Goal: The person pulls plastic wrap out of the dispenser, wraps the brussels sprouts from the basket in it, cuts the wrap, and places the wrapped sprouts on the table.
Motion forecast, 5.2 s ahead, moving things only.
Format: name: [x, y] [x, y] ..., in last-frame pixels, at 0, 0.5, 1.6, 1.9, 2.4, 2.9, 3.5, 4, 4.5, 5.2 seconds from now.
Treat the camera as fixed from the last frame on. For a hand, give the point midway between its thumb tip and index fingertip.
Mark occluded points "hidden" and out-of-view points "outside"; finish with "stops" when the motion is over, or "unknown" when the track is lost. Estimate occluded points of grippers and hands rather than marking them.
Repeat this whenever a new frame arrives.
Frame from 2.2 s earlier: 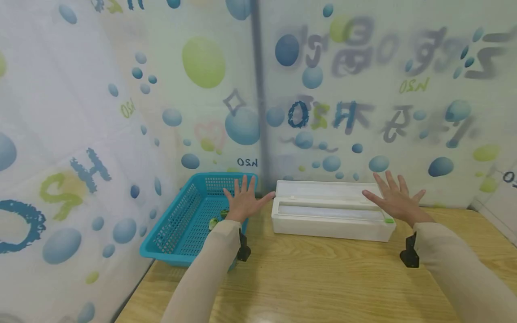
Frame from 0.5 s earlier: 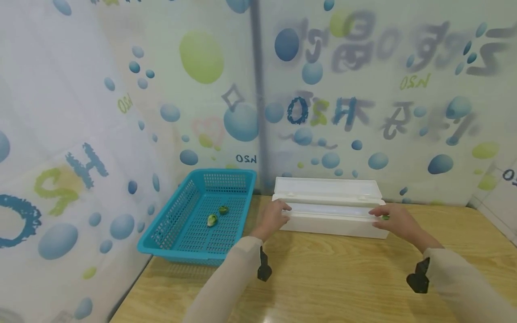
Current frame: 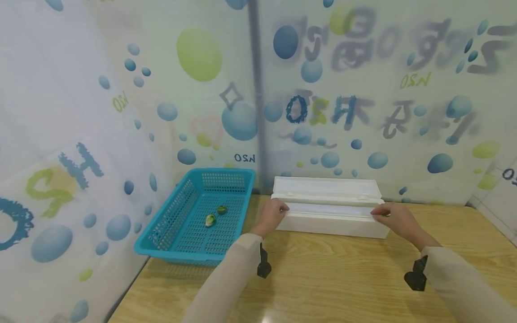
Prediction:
clear plastic wrap sheet: [330, 211] [330, 207] [330, 201] [331, 199] [330, 197] [331, 194] [331, 192] [331, 188] [332, 185] [333, 182]
left hand: [283, 211] [282, 205] [283, 194] [282, 191] [281, 187] [281, 183] [280, 176] [280, 170] [280, 164] [280, 158]
right hand: [370, 217] [369, 209] [369, 196] [369, 192] [371, 188] [374, 183] [377, 176] [379, 170] [382, 165] [384, 159]

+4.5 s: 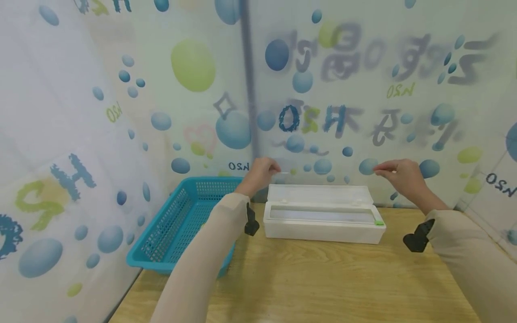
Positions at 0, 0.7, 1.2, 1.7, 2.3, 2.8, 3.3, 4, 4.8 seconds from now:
clear plastic wrap sheet: [325, 191] [326, 188] [325, 185] [326, 182] [327, 178] [328, 175] [329, 180] [332, 191] [334, 209]
left hand: [274, 171] [274, 165] [273, 159] [272, 155] [271, 148] [271, 145] [271, 158] [270, 179] [271, 211]
right hand: [372, 170] [374, 164] [376, 158] [377, 153] [380, 146] [383, 142] [391, 155] [399, 175] [407, 203]

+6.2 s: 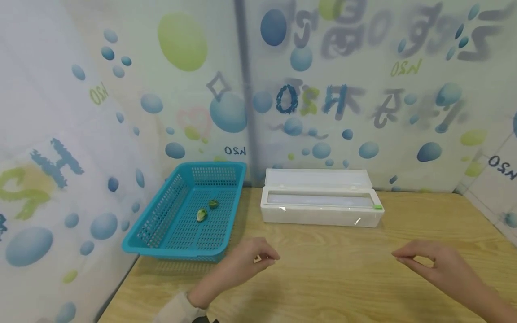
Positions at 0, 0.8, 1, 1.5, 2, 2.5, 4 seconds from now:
clear plastic wrap sheet: [330, 231] [327, 242] [327, 243] [327, 248] [324, 247] stops
left hand: [273, 262] [272, 280] [274, 282] [274, 287] [270, 273] [249, 221] [202, 199]
right hand: [394, 261] [384, 278] [381, 282] [377, 292] stops

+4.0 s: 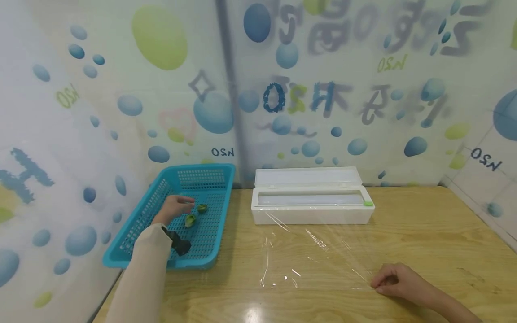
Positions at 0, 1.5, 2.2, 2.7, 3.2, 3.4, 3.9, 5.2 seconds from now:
pale green brussels sprout: [191, 221] [190, 220] [191, 216] [193, 209] [195, 202] [198, 198] [215, 191] [286, 233]
left hand: [189, 203] [187, 220] [187, 217] [190, 208] [193, 200] [195, 196] [213, 190] [283, 232]

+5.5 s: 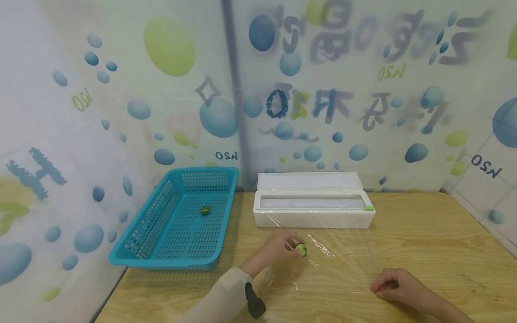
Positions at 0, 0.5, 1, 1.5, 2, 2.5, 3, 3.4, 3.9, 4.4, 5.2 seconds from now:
clear plastic wrap sheet: [317, 252] [317, 252] [317, 251] [317, 251] [318, 251] [318, 251] [318, 251] [318, 251] [319, 250] [319, 248] [317, 242]
pale green brussels sprout: [301, 250] [312, 261] stops
left hand: [298, 249] [310, 262] [312, 265] [311, 263] [298, 262] [282, 275] [275, 284] [274, 282] [275, 281] [274, 274] [274, 256]
right hand: [370, 292] [370, 293] [370, 292] [370, 293] [370, 293] [370, 292] [370, 292] [370, 292] [371, 292] [367, 284] [363, 261]

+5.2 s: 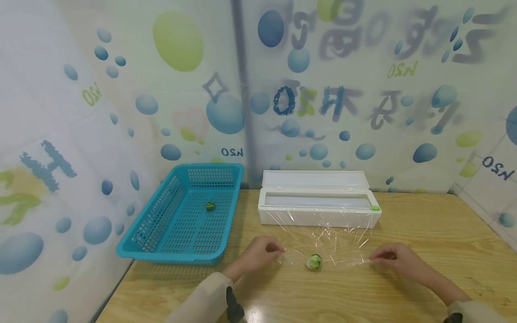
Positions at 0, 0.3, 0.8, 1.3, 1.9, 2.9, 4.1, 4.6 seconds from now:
left hand: [278, 253] [278, 252] [276, 254] [273, 255] [270, 255] [302, 257] [309, 259] [309, 254]
right hand: [368, 261] [365, 260] [361, 260] [365, 261] [367, 261] [324, 261] [313, 256] [312, 251]

